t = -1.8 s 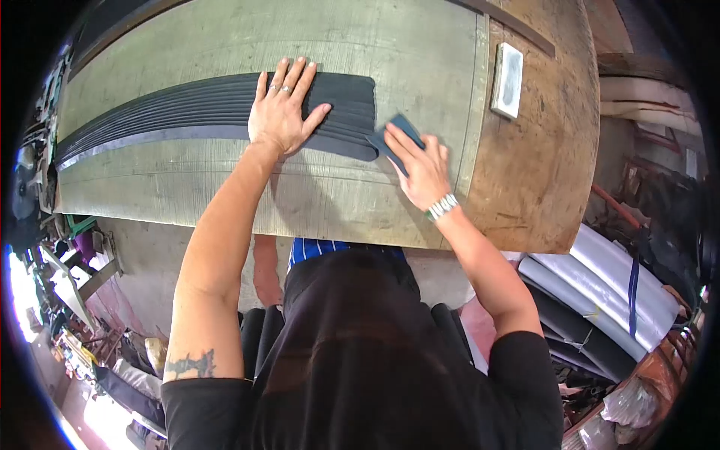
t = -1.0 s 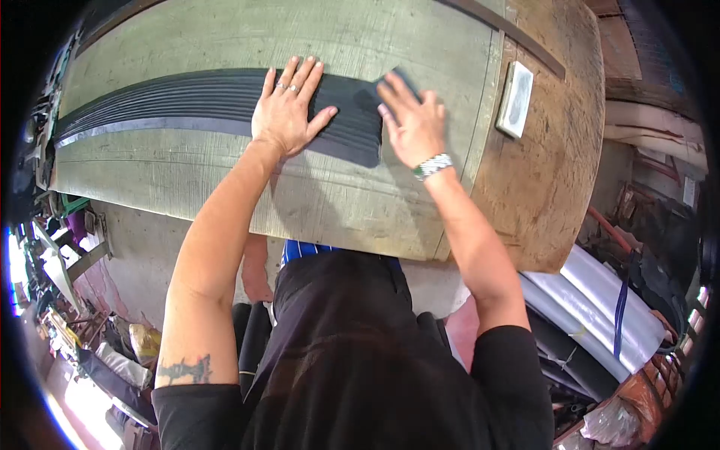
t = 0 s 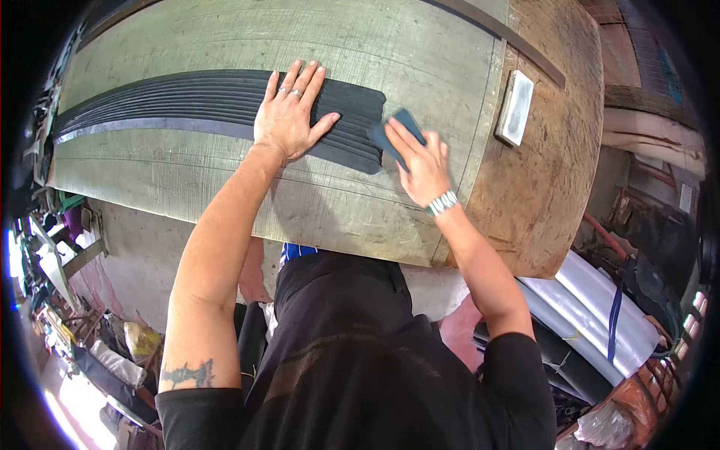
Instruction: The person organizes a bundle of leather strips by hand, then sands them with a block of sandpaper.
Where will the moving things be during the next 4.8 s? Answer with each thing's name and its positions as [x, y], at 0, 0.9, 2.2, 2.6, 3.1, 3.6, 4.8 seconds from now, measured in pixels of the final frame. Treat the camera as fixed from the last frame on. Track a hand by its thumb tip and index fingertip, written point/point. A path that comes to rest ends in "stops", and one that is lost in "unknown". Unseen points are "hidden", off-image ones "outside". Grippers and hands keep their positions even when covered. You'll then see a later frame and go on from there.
blue-gray sandpaper block: [396, 134] [381, 179] [382, 161] [394, 154] [390, 110] [395, 132] [377, 174]
right hand: [400, 165]/[385, 132] [396, 205]/[377, 175] [374, 183]/[376, 156] [384, 167]/[389, 143] [377, 128]/[385, 107] [388, 144]/[394, 125] [368, 198]/[373, 172]

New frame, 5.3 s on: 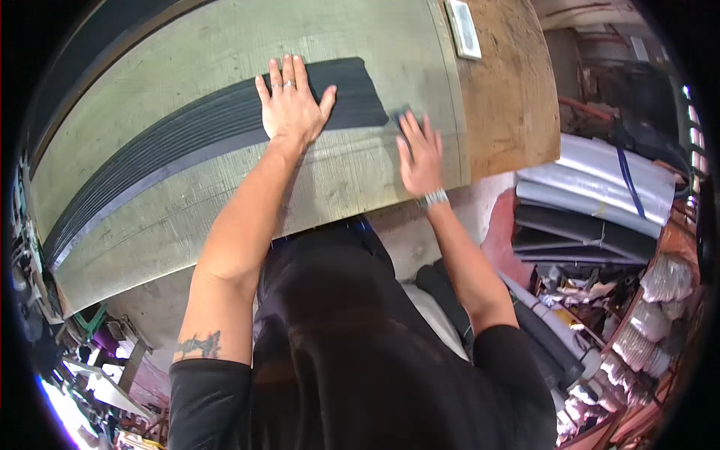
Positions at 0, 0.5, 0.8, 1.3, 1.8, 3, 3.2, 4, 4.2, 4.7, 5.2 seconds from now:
blue-gray sandpaper block: [405, 121] [397, 99] [363, 108] [366, 100] [158, 162] [274, 79] [133, 168] [144, 151] [167, 134] [277, 86] [363, 58]
right hand: [398, 143]/[401, 119] [397, 120]/[398, 99] [357, 124]/[373, 92] [361, 115]/[367, 86] [175, 174]/[152, 145] [266, 95]/[271, 73] [141, 167]/[128, 151] [148, 152]/[140, 135] [178, 147]/[163, 117] [282, 102]/[275, 67] [352, 68]/[359, 53]

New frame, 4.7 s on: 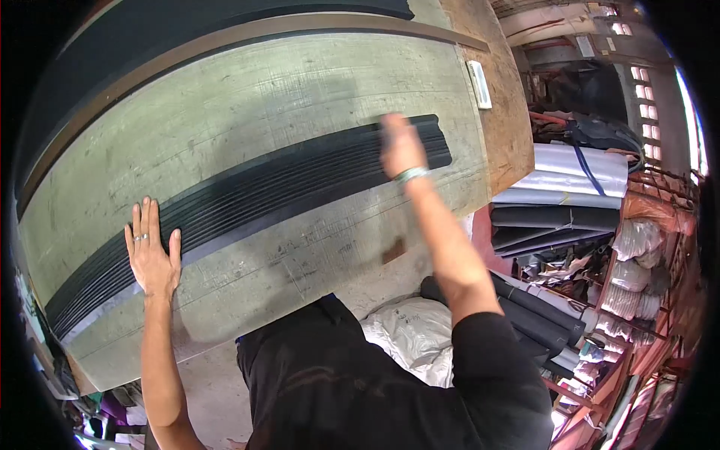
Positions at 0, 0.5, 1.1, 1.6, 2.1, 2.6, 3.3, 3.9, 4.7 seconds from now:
blue-gray sandpaper block: [385, 134] [433, 115] [382, 137] [335, 153] [283, 171] [227, 195] [310, 184] [426, 150] [374, 180]
left hand: [172, 229]/[152, 200] [172, 230]/[152, 197] [168, 243]/[148, 214] [160, 248]/[138, 222] [161, 250]/[138, 223] [160, 248]/[137, 222] [165, 247]/[140, 220] stops
right hand: [388, 148]/[385, 118] [426, 123]/[430, 111] [374, 152]/[383, 128] [336, 160]/[335, 142] [282, 180]/[287, 152] [239, 205]/[237, 172] [321, 196]/[313, 172] [424, 154]/[427, 143] [378, 196]/[389, 166]

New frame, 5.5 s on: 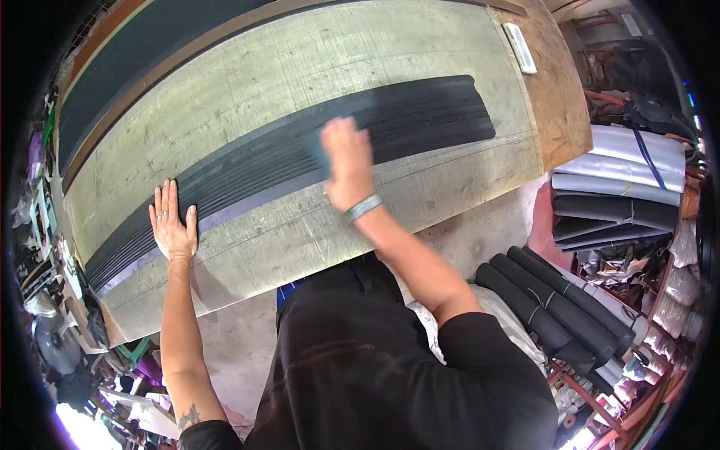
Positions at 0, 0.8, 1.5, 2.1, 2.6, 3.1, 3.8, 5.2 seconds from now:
blue-gray sandpaper block: [322, 150] [375, 109] [227, 188] [241, 180] [299, 169] [354, 154] [411, 133] [152, 243]
left hand: [190, 205]/[172, 180] [187, 207]/[168, 183] [189, 209]/[169, 185] [189, 209]/[169, 185] [189, 206]/[170, 183] [189, 208]/[169, 184] [188, 208]/[170, 183] [117, 250]/[103, 236]
right hand: [334, 164]/[329, 129] [371, 120]/[372, 97] [239, 196]/[225, 171] [262, 190]/[235, 164] [304, 187]/[295, 156] [345, 165]/[348, 139] [411, 136]/[417, 118] [171, 253]/[144, 228]

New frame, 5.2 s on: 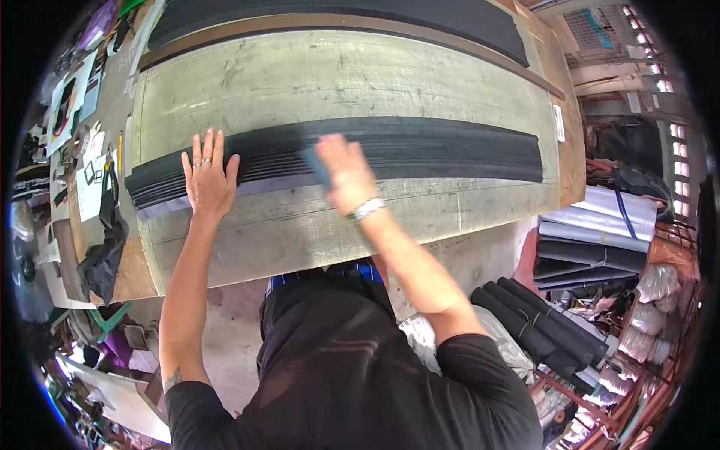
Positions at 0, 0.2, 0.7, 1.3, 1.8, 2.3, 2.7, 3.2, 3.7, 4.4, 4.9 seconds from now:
blue-gray sandpaper block: [317, 164] [463, 146] [443, 140] [348, 135] [339, 137] [368, 134] [485, 131] [307, 143] [200, 166] [391, 148] [410, 151]
left hand: [234, 157]/[219, 132] [233, 153]/[219, 130] [233, 160]/[219, 133] [234, 158]/[220, 131] [232, 158]/[219, 131] [232, 157]/[219, 129] [231, 158]/[222, 129] [226, 159]/[216, 133] [172, 177]/[162, 155] [175, 179]/[165, 153] [176, 184]/[167, 156]
right hand: [335, 183]/[322, 143] [456, 143]/[459, 137] [442, 140]/[443, 128] [350, 136]/[346, 122] [343, 151]/[337, 122] [375, 149]/[369, 119] [482, 140]/[486, 129] [323, 163]/[310, 124] [219, 184]/[203, 150] [372, 158]/[376, 134] [402, 164]/[413, 146]

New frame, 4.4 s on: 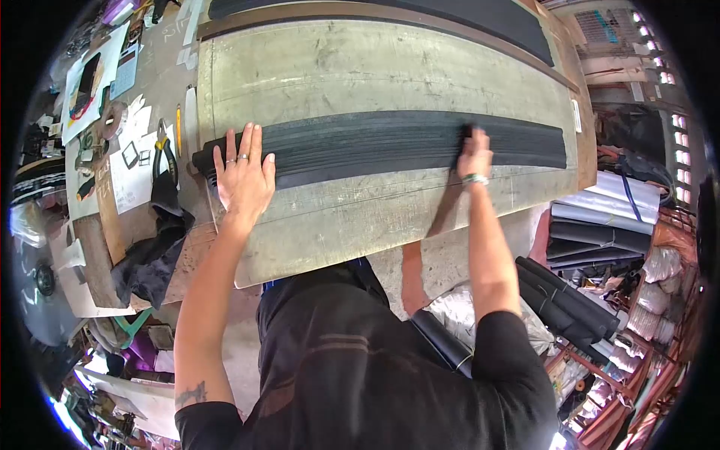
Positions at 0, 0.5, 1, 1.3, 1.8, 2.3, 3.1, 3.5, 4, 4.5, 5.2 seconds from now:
blue-gray sandpaper block: [467, 138] [478, 141] [453, 134] [405, 142] [440, 141] [458, 152] [373, 161] [315, 155] [355, 161] [352, 175] [502, 159]
right hand: [450, 145]/[454, 125] [472, 152]/[480, 136] [445, 146]/[458, 128] [411, 155]/[408, 126] [438, 151]/[440, 132] [454, 154]/[463, 140] [381, 183]/[385, 147] [331, 169]/[322, 135] [365, 182]/[363, 146] [362, 201]/[360, 162] [499, 161]/[502, 150]

